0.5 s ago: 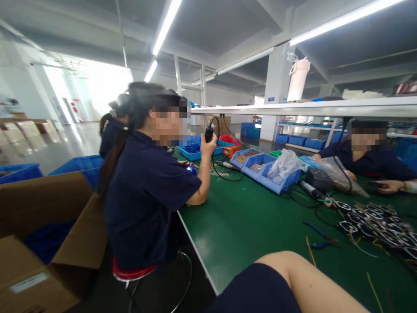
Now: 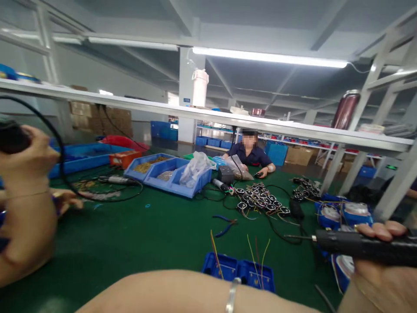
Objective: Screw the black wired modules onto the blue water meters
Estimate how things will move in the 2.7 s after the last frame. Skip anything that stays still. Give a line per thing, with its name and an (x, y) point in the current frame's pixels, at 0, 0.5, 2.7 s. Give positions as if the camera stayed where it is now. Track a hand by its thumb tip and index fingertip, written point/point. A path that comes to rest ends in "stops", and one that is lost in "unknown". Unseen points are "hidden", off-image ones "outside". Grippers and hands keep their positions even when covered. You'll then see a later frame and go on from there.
black electric screwdriver: (368, 247) (376, 244) (269, 241)
right hand: outside outside (267, 207)/(269, 193)

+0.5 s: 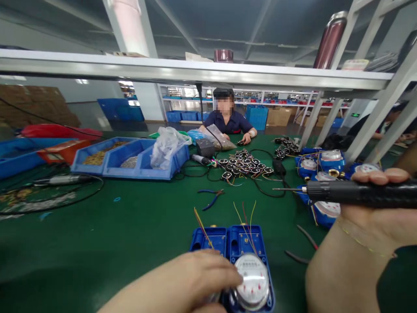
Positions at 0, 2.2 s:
black electric screwdriver: (362, 193) (252, 208)
right hand: outside (247, 176)/(248, 161)

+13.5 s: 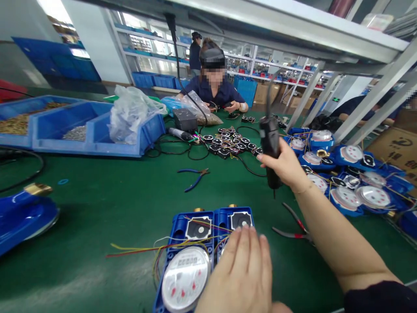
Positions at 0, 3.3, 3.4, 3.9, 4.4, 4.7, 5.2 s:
black electric screwdriver: (271, 153) hidden hidden hidden (308, 173) (311, 166) (315, 166)
black wired module: (241, 221) (232, 221) (234, 221) (240, 217) (245, 215) stops
left hand: (291, 304)/(268, 249) (247, 252)/(249, 227) (248, 253)/(251, 229) (257, 259)/(257, 222) (248, 279)/(249, 235) (241, 282)/(248, 234) (253, 282)/(248, 233)

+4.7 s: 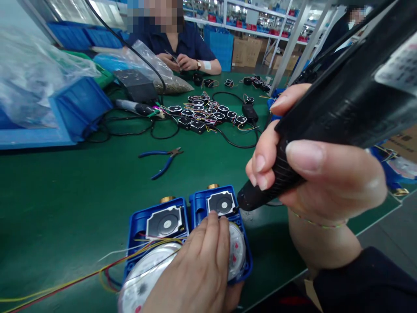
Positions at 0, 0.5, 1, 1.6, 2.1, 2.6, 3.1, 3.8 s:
left hand: (224, 275)/(228, 223) (238, 273)/(227, 221) (239, 273)/(228, 221) (238, 275)/(227, 223) (240, 273)/(230, 221) (238, 276)/(229, 222) (222, 276)/(225, 222) (225, 274)/(227, 221)

